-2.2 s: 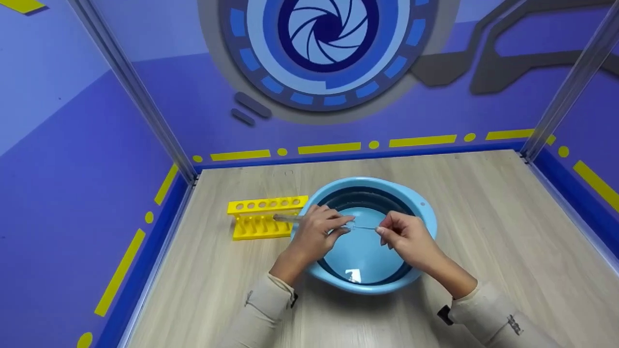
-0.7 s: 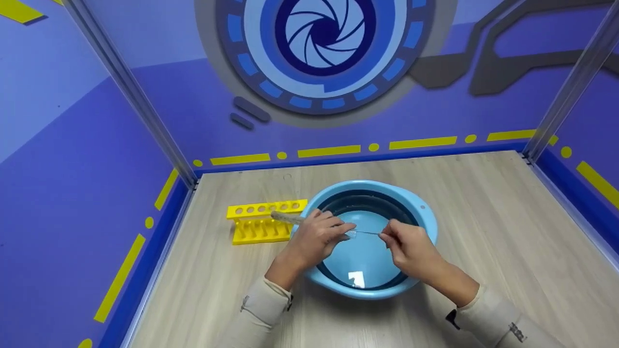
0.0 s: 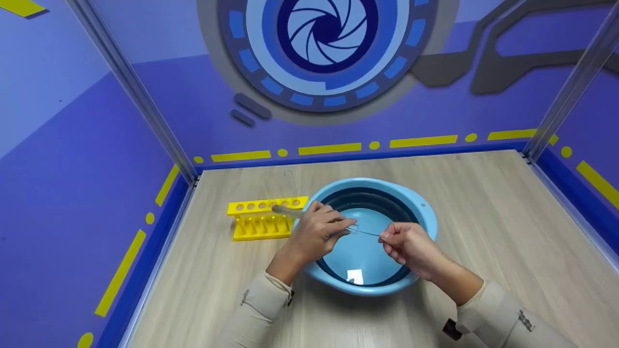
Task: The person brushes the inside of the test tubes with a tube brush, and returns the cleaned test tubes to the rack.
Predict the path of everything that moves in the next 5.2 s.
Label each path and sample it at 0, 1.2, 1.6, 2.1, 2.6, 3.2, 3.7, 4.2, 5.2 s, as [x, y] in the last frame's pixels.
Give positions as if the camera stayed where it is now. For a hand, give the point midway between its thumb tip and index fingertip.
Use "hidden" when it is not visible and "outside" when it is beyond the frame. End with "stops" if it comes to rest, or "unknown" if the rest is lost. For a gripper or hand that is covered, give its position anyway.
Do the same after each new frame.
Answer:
wire tube brush: [333, 224] [329, 224] [330, 226] [332, 232] [332, 233] [342, 232] [357, 236] [362, 236] [369, 231]
clear glass test tube: [314, 219] [311, 218] [312, 224] [313, 230] [313, 230] [309, 229] [300, 229] [298, 227] [285, 222]
left hand: [358, 230] [356, 228] [358, 235] [357, 242] [353, 242] [350, 240] [340, 236] [337, 234] [322, 225]
right hand: [382, 241] [379, 244] [382, 241] [384, 243] [385, 246] [398, 244] [419, 247] [423, 250] [428, 245]

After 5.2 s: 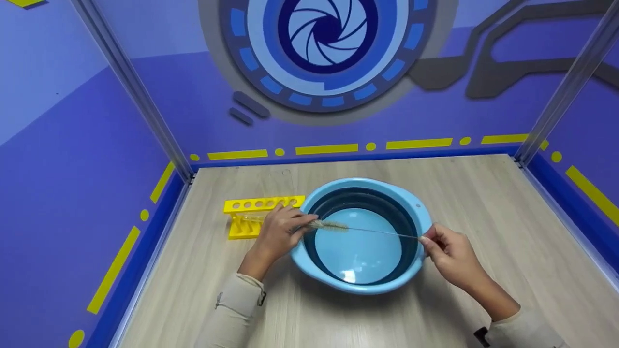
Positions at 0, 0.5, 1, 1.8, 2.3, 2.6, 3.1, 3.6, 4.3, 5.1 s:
wire tube brush: [366, 230] [366, 228] [373, 229] [368, 231] [350, 230] [343, 230] [332, 230] [327, 232] stops
clear glass test tube: [282, 220] [275, 217] [280, 222] [283, 222] [289, 222] [296, 225] [304, 226] [310, 229] [311, 225] [310, 221]
left hand: [319, 224] [314, 220] [319, 224] [326, 225] [332, 226] [337, 230] [345, 231] [352, 234] stops
right hand: [423, 245] [422, 242] [429, 239] [425, 244] [405, 246] [395, 245] [384, 245] [378, 248] [380, 239] [379, 250]

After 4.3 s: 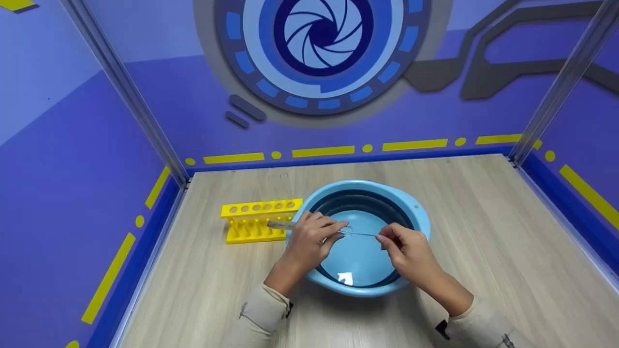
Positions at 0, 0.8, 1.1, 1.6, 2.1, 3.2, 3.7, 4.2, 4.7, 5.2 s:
wire tube brush: [327, 231] [325, 231] [328, 229] [333, 234] [330, 232] [330, 237] [334, 244] [326, 235] stops
clear glass test tube: [309, 228] [309, 225] [312, 228] [315, 231] [313, 229] [314, 233] [316, 242] [310, 231] [311, 236] [303, 233]
left hand: [351, 232] [352, 233] [354, 240] [357, 240] [358, 238] [359, 239] [361, 251] [355, 239] [352, 249] [341, 246]
right hand: [380, 241] [379, 252] [381, 246] [385, 247] [382, 250] [386, 253] [392, 253] [381, 254] [385, 253] [386, 249]

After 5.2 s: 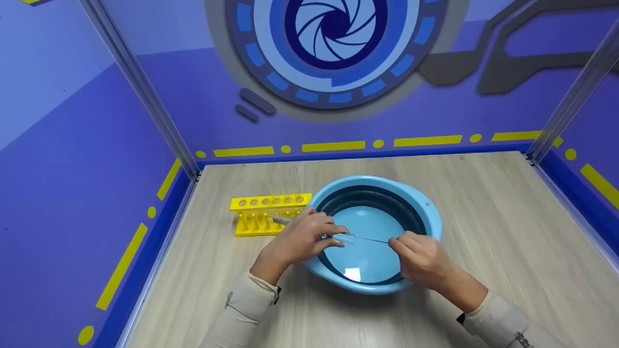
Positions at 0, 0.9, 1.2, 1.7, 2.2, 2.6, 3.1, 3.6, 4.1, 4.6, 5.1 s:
wire tube brush: [335, 233] [354, 236] [358, 235] [364, 234] [367, 235] [373, 235] [398, 225] [395, 232] [387, 241] [380, 241] [376, 239]
clear glass test tube: [311, 228] [295, 229] [293, 229] [284, 229] [281, 229] [280, 230] [268, 229] [261, 222] [249, 208] [251, 197] [255, 193]
left hand: [349, 242] [333, 237] [330, 235] [321, 234] [320, 233] [318, 233] [303, 232] [298, 218] [264, 191] [261, 185] [263, 180]
right hand: [395, 246] [419, 243] [419, 245] [422, 244] [425, 241] [432, 243] [461, 237] [455, 241] [434, 244] [426, 245] [423, 244]

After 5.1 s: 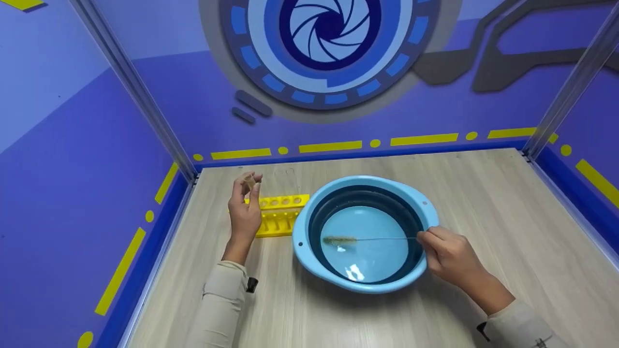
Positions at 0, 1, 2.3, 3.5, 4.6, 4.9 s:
wire tube brush: [374, 239] [374, 237] [374, 237] [388, 239] [396, 242] [404, 239]
left hand: [261, 182] [263, 184] [261, 185] [275, 181] [275, 176] [299, 189]
right hand: [421, 242] [421, 240] [421, 238] [435, 235] [445, 240] [453, 235]

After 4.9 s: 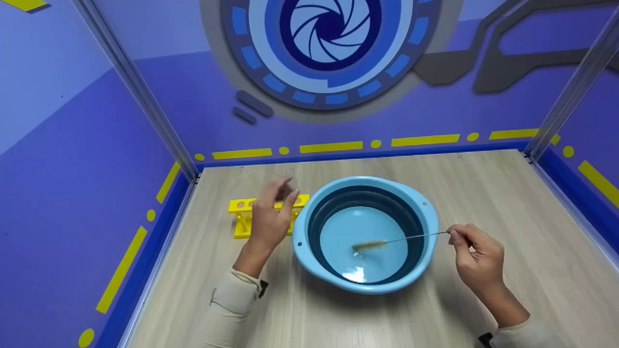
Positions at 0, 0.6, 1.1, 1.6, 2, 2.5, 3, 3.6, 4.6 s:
wire tube brush: [403, 240] [410, 226] [412, 215] [408, 219] [392, 221] [378, 223] [372, 224] [356, 227] [339, 231]
clear glass test tube: [278, 205] [298, 222] [301, 226] [300, 226] [299, 226] [300, 227] [305, 226] [313, 226] [321, 230]
left hand: [298, 189] [330, 213] [340, 219] [343, 223] [341, 224] [344, 225] [348, 227] [356, 228] [367, 233]
right hand: [453, 236] [472, 226] [480, 218] [473, 220] [456, 224] [441, 228] [432, 230] [414, 234] [390, 241]

